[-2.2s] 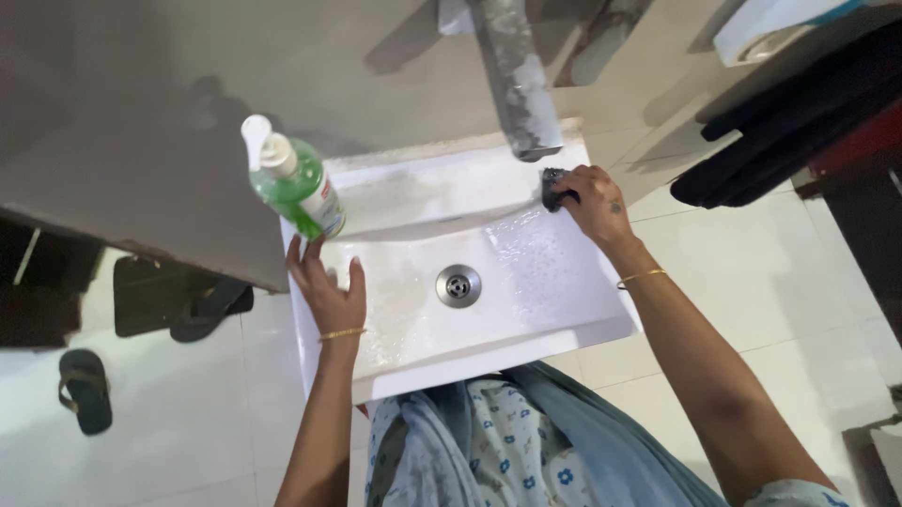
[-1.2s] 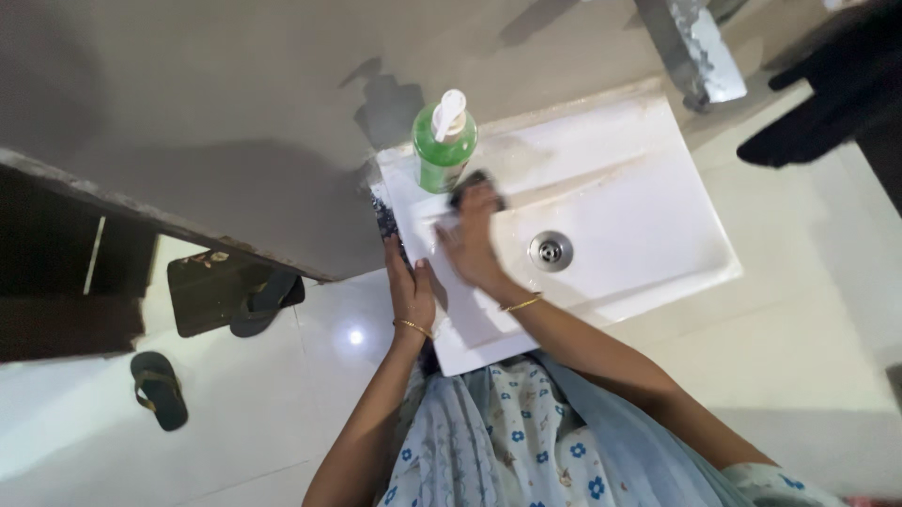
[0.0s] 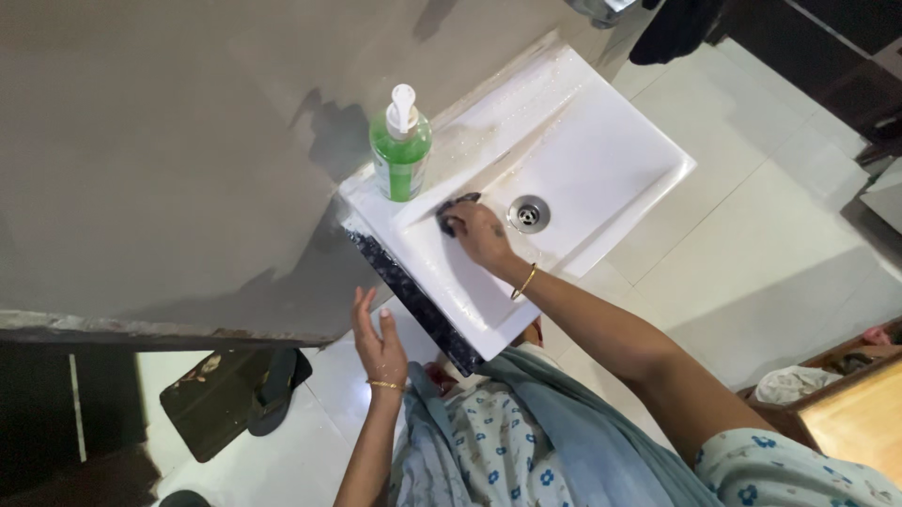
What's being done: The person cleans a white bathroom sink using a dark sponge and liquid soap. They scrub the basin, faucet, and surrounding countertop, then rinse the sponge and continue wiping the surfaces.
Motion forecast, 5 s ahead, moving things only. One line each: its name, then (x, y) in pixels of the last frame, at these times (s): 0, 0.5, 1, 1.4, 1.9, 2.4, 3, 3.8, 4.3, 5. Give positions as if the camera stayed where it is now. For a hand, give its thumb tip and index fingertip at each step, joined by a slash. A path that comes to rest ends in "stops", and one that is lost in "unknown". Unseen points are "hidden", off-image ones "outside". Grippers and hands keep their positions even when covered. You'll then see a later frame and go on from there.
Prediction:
dark scrub sponge: (454, 213) (466, 196) (474, 173) (566, 98) (463, 204) (518, 160) (445, 224) (415, 246) (468, 272) (512, 304)
left hand: (384, 306)/(373, 287) (426, 231)/(426, 215) (420, 230)/(418, 218) (419, 232)/(414, 217) (412, 233)/(399, 211) (406, 241)/(399, 216) (379, 289)/(371, 269) (376, 314)/(369, 293) (383, 309)/(377, 292) (397, 315)/(399, 303)
right hand: (452, 220)/(446, 213) (437, 208)/(466, 187) (449, 184)/(471, 164) (526, 93)/(556, 85) (436, 198)/(460, 189) (512, 171)/(509, 165) (437, 244)/(432, 229) (412, 265)/(401, 257) (461, 288)/(457, 282) (510, 310)/(501, 307)

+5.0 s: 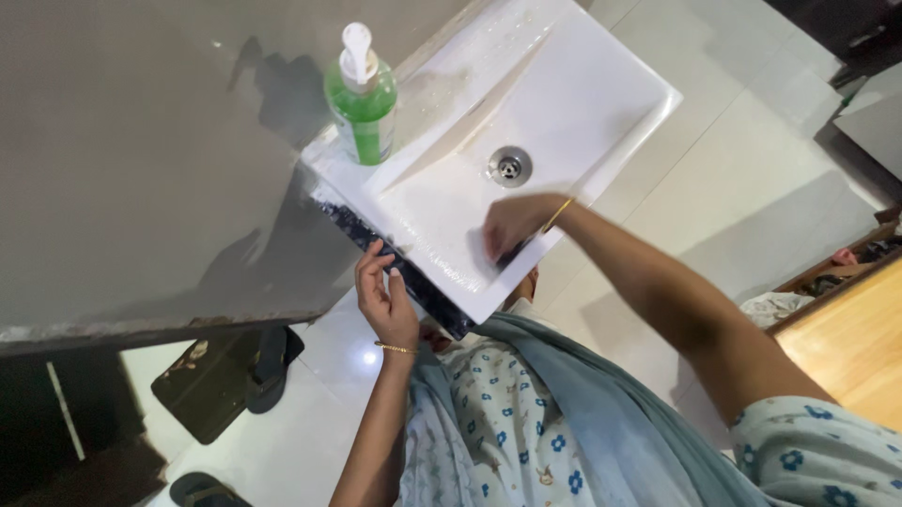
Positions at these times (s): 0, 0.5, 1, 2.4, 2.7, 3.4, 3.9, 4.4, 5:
dark scrub sponge: (507, 252) (578, 134) (555, 80) (424, 249) (382, 199) (401, 203) (558, 177) (439, 205) (437, 183)
left hand: (394, 270)/(394, 258) (441, 240)/(444, 229) (452, 228)/(448, 216) (448, 251)/(421, 247) (459, 250)/(423, 247) (458, 252)/(422, 249) (457, 253)/(428, 250) (451, 255)/(432, 251) (445, 255)/(437, 252)
right hand: (506, 258)/(496, 256) (573, 128)/(568, 127) (563, 126)/(546, 103) (440, 242)/(423, 245) (417, 216)/(391, 224) (429, 219)/(410, 228) (564, 178)/(555, 195) (463, 201)/(443, 205) (464, 174)/(443, 178)

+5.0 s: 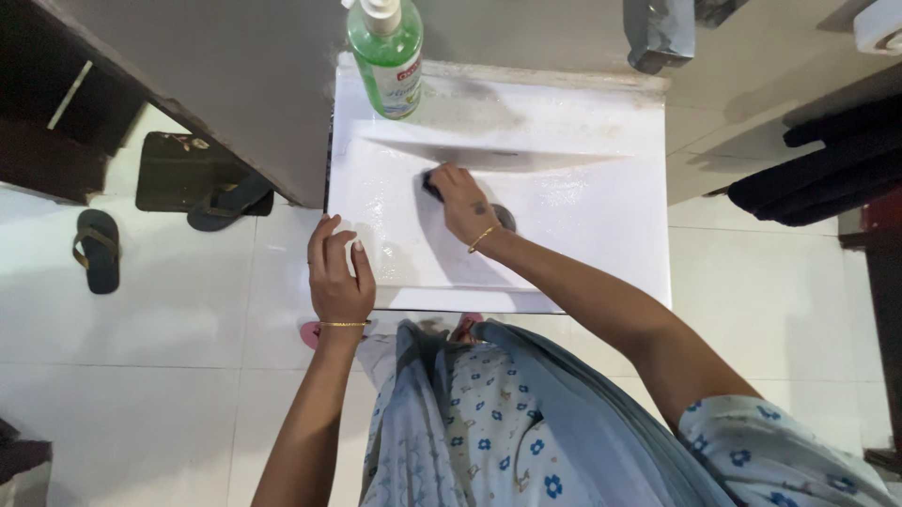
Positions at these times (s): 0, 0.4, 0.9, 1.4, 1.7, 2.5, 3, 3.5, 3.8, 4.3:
dark scrub sponge: (433, 183) (523, 243) (486, 216) (457, 208) (466, 190) (515, 199) (530, 259) (594, 250) (621, 215) (647, 238)
left hand: (355, 242)/(352, 234) (355, 238)/(355, 230) (354, 240)/(353, 232) (358, 241)/(356, 233) (355, 242)/(354, 235) (352, 241)/(351, 234) (358, 245)/(357, 239) (460, 258)/(458, 246) (477, 257)/(473, 244) (484, 259)/(481, 247)
right hand: (460, 198)/(441, 184) (528, 244)/(514, 245) (500, 226)/(496, 218) (465, 225)/(463, 220) (471, 214)/(468, 210) (514, 213)/(507, 213) (538, 245)/(532, 244) (602, 251)/(595, 251) (629, 232)/(620, 229) (652, 255)/(655, 248)

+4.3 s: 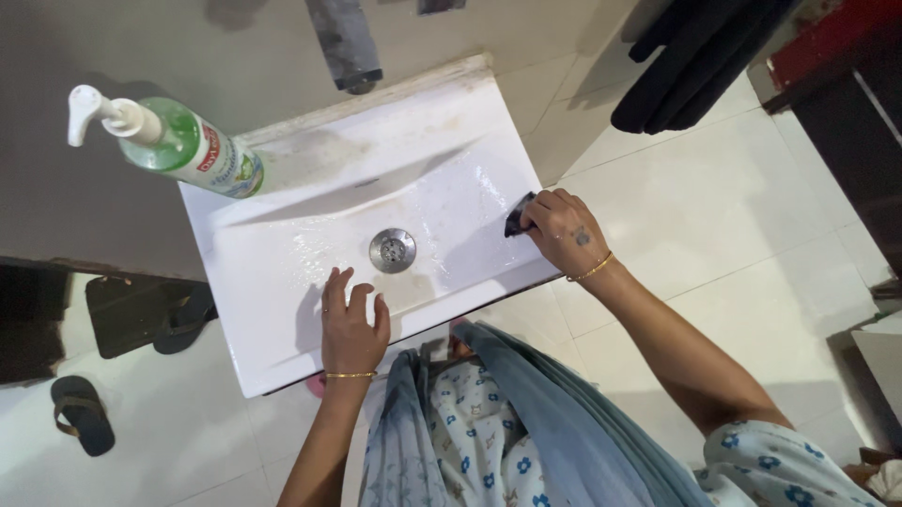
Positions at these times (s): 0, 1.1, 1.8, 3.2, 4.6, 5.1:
dark scrub sponge: (520, 217) (520, 212) (534, 177) (569, 212) (489, 279) (463, 289)
left hand: (377, 299)/(369, 289) (548, 301)/(526, 230) (543, 241)/(549, 192) (556, 249)/(571, 214) (487, 290)/(501, 283) (460, 299)/(468, 298)
right hand: (532, 231)/(530, 224) (566, 231)/(563, 228) (579, 229)/(564, 227) (575, 235)/(564, 231) (593, 245)/(570, 237) (596, 249)/(567, 240)

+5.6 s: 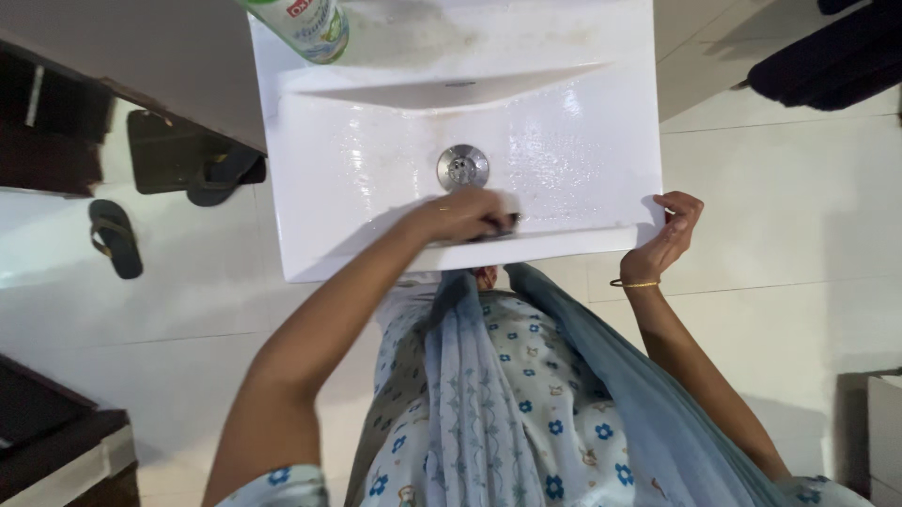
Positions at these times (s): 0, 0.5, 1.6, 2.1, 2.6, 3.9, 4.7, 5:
dark scrub sponge: (500, 224) (395, 232) (312, 56) (314, 93) (319, 85) (406, 123) (522, 11) outside
green liquid soap pump bottle: (300, 20) (300, 20) (300, 20) (300, 20) (300, 20) (300, 20) (300, 20) outside
left hand: (495, 234)/(504, 232) (377, 241)/(392, 238) (346, 97)/(310, 44) (341, 127)/(308, 77) (352, 141)/(327, 85) (385, 119)/(395, 101) (342, 65)/(289, 24) (367, 19)/outside
right hand: (684, 220)/(655, 205) (681, 212)/(657, 200) (620, 168)/(638, 155) (648, 160)/(662, 153) (659, 142)/(671, 140) (410, 128)/(418, 100) (506, 29)/outside (491, 43)/outside

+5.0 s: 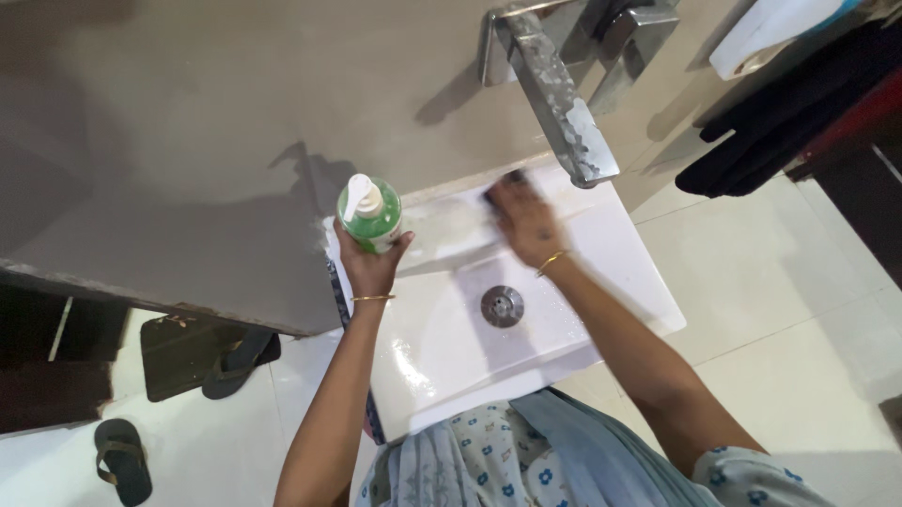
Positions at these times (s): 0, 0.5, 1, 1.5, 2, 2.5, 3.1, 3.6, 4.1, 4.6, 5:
dark scrub sponge: (506, 190) (451, 204) (490, 186) (382, 214) (503, 175) (523, 175) (611, 149) (564, 179) (463, 196) (616, 154) (476, 128)
green liquid soap pump bottle: (371, 215) (373, 300) (378, 315) (384, 302) (377, 297) (385, 297) (397, 309) (387, 319) (388, 314) (391, 313) (394, 306)
left hand: (411, 237)/(353, 207) (415, 309)/(376, 287) (429, 329)/(397, 296) (437, 323)/(418, 294) (433, 322)/(414, 298) (412, 322)/(379, 296) (407, 326)/(359, 309) (407, 329)/(370, 312) (407, 329)/(368, 308) (406, 329)/(357, 306) (415, 321)/(383, 302)
right hand: (494, 223)/(498, 188) (418, 234)/(439, 193) (477, 203)/(479, 182) (389, 233)/(367, 218) (511, 189)/(501, 171) (486, 201)/(479, 180) (603, 168)/(601, 158) (520, 193)/(520, 182) (456, 210)/(456, 198) (582, 178)/(581, 171) (503, 138)/(508, 130)

